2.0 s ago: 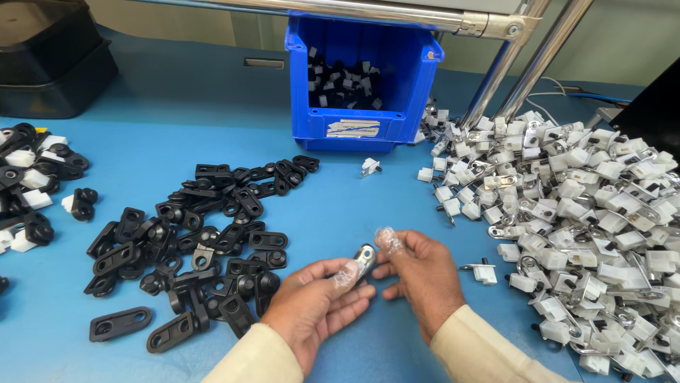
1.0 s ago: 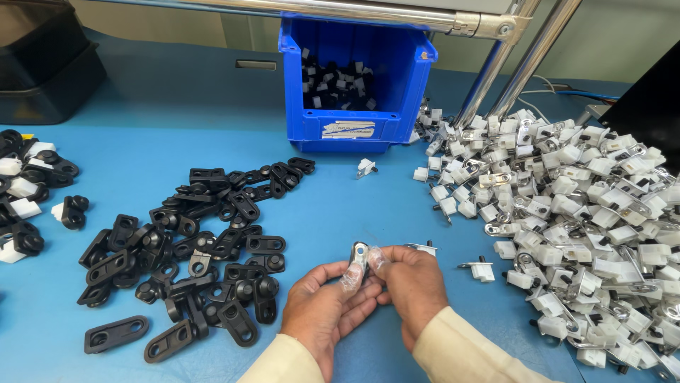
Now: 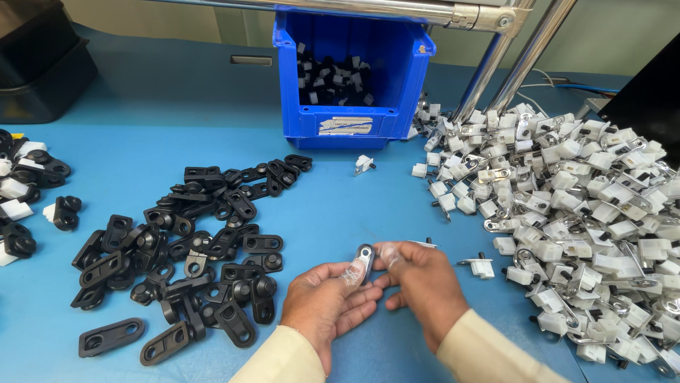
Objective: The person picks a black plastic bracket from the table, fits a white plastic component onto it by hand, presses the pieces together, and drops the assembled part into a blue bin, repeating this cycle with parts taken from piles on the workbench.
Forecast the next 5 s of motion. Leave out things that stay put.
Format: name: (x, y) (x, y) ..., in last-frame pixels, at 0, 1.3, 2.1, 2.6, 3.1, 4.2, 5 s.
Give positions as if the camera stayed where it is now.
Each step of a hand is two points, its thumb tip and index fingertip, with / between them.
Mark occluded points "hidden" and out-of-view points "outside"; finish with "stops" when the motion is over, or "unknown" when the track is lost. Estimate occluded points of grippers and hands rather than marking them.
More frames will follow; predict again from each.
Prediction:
black bracket with white component fitted: (362, 263) (331, 77) hidden hidden hidden hidden hidden
white plastic component with metal tab: (363, 163) (363, 163) (370, 284) (396, 281) (391, 277) (397, 275) (393, 280)
black plastic bracket: (299, 162) (299, 162) (308, 161) (324, 197) (344, 244) (392, 299) (387, 296)
left hand: (359, 262)/(362, 272) (288, 277)/(287, 283) (308, 162)/(312, 147) (299, 162)/(300, 159) (340, 235)/(334, 225) (381, 288)/(381, 301) (374, 284)/(380, 301)
right hand: (385, 252)/(371, 258) (378, 152)/(375, 144) (367, 293)/(366, 262) (407, 294)/(398, 256) (394, 288)/(396, 259) (406, 284)/(413, 254) (415, 292)/(412, 265)

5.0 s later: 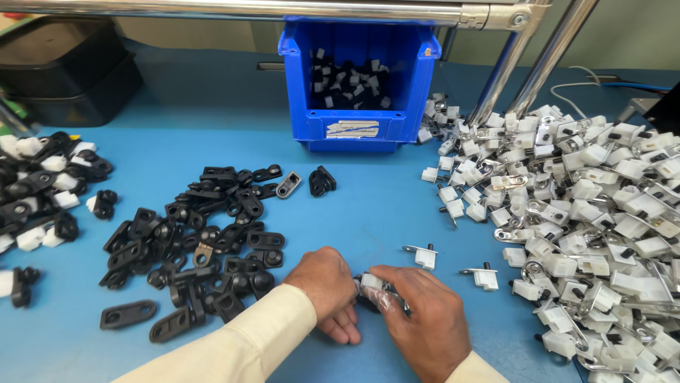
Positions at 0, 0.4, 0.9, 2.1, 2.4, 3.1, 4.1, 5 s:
white plastic component with metal tab: (372, 283) (357, 274) (359, 265) (359, 261) (363, 267) (361, 264) (364, 269) (357, 281)
black plastic bracket: (368, 298) (359, 290) (345, 269) (349, 265) (358, 282) (356, 277) (358, 276) (358, 283)
left hand: (344, 285)/(349, 302) (342, 268)/(343, 284) (368, 285)/(343, 302) (365, 279)/(345, 270) (369, 285)/(348, 296) (346, 278)/(343, 274) (373, 297)/(361, 252) (366, 296)/(357, 268)
right hand: (382, 296)/(379, 269) (370, 286)/(356, 263) (370, 268)/(362, 252) (370, 267)/(360, 241) (375, 271)/(365, 254) (369, 273)/(361, 248) (365, 265)/(368, 264) (377, 280)/(373, 284)

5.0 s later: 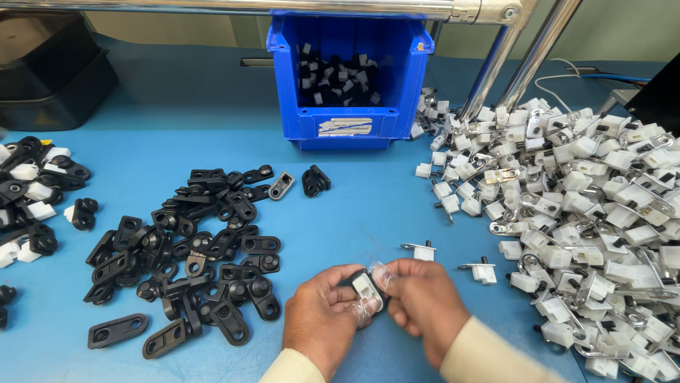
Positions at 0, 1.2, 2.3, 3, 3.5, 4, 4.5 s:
white plastic component with metal tab: (363, 286) (365, 296) (369, 281) (381, 300) (384, 295) (378, 283) (369, 276)
black plastic bracket: (365, 289) (370, 291) (369, 282) (380, 301) (383, 296) (376, 284) (369, 277)
left hand: (374, 301)/(362, 272) (374, 305)/(365, 285) (369, 278)/(375, 289) (386, 302)/(378, 307) (389, 294)/(379, 304) (377, 283)/(373, 295) (373, 272)/(368, 289)
right hand: (383, 283)/(379, 287) (387, 285)/(385, 292) (392, 281)/(379, 283) (398, 266)/(390, 285) (400, 260)/(391, 280) (400, 267)/(389, 277) (395, 297)/(381, 266)

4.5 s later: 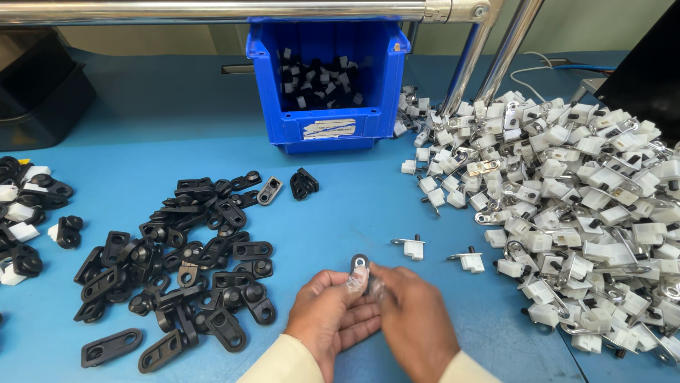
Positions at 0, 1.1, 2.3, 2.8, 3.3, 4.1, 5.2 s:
white plastic component with metal tab: (359, 271) (354, 302) hidden hidden hidden hidden hidden
black plastic bracket: (359, 272) (353, 313) hidden hidden hidden hidden hidden
white plastic component with metal tab: (412, 248) hidden (384, 291) (356, 295) (383, 281) (408, 261) (391, 265)
black plastic bracket: (308, 181) (308, 181) (338, 246) (336, 258) (329, 229) (391, 285) (392, 285)
black plastic bracket: (299, 187) (299, 187) (318, 278) (312, 275) stops
left hand: (363, 267)/(359, 284) (326, 318)/(324, 316) (330, 256)/(334, 226) (323, 260)/(340, 241) (323, 231)/(319, 213) (381, 275)/(373, 277) (378, 261)/(373, 270)
right hand: (385, 290)/(370, 261) (353, 283)/(350, 282) (381, 303)/(376, 264) (354, 304)/(343, 274) (383, 292)/(386, 263) (408, 271)/(412, 251) (400, 272)/(395, 252)

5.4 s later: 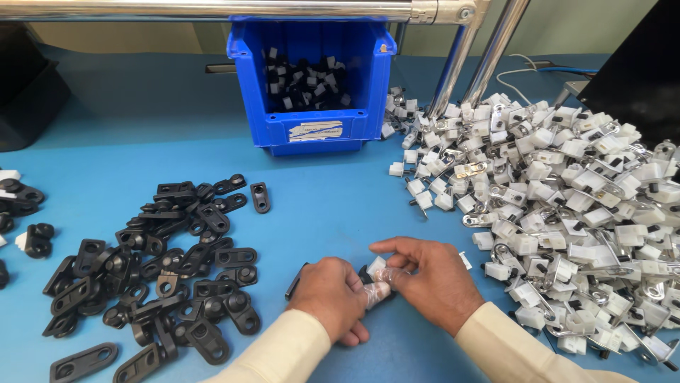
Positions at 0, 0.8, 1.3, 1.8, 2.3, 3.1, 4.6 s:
white plastic component with metal tab: (377, 267) (383, 276) (373, 283) (363, 285) (363, 271) (366, 270) (358, 283)
black plastic bracket: (369, 278) (378, 290) (370, 298) (366, 300) (357, 280) (365, 286) (362, 293)
left hand: (373, 289)/(360, 299) (361, 296)/(353, 299) (352, 286)/(352, 301) (346, 277)/(347, 289) (373, 289)/(349, 308) (353, 289)/(345, 276) (367, 301)/(362, 268)
right hand: (388, 279)/(375, 251) (389, 285)/(383, 260) (384, 294)/(375, 265) (374, 290)/(359, 270) (372, 275)/(357, 261) (372, 278)/(364, 256) (372, 284)/(373, 288)

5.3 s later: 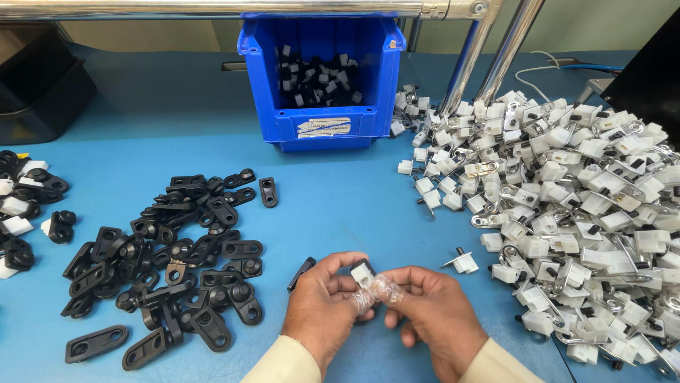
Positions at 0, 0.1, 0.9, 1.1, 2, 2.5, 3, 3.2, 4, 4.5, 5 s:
white plastic component with metal tab: (362, 274) (363, 276) (375, 291) (370, 271) (377, 280) (381, 281) (379, 281) (373, 278) (378, 294) (323, 233) hidden
black plastic bracket: (365, 277) (365, 278) (376, 294) (371, 274) (375, 282) (378, 282) (377, 280) (374, 280) (372, 290) (313, 236) hidden
black plastic bracket: (301, 273) (301, 273) (301, 273) (301, 273) (301, 273) (301, 273) (301, 273) (301, 273) (301, 273) (287, 279) (275, 285)
white plastic component with metal tab: (464, 263) (464, 263) (464, 263) (464, 263) (464, 263) (464, 263) (464, 263) (464, 263) (464, 263) (452, 259) (440, 255)
left hand: (374, 289)/(367, 261) (376, 289)/(367, 265) (369, 291)/(363, 285) (359, 277)/(364, 273) (382, 284)/(376, 287) (390, 287)/(380, 293) (384, 280)/(378, 292) (371, 276)/(371, 287) (385, 302)/(369, 281) (290, 296)/(294, 279) (292, 303)/(284, 271)
right hand: (382, 286)/(378, 287) (384, 280)/(379, 282) (384, 266)/(381, 279) (391, 253)/(378, 265) (381, 259)/(378, 273) (378, 256)/(385, 276) (386, 264)/(383, 278) (393, 268)/(380, 270) (391, 278)/(381, 274) (343, 223)/(334, 216) (419, 250)/(422, 235)

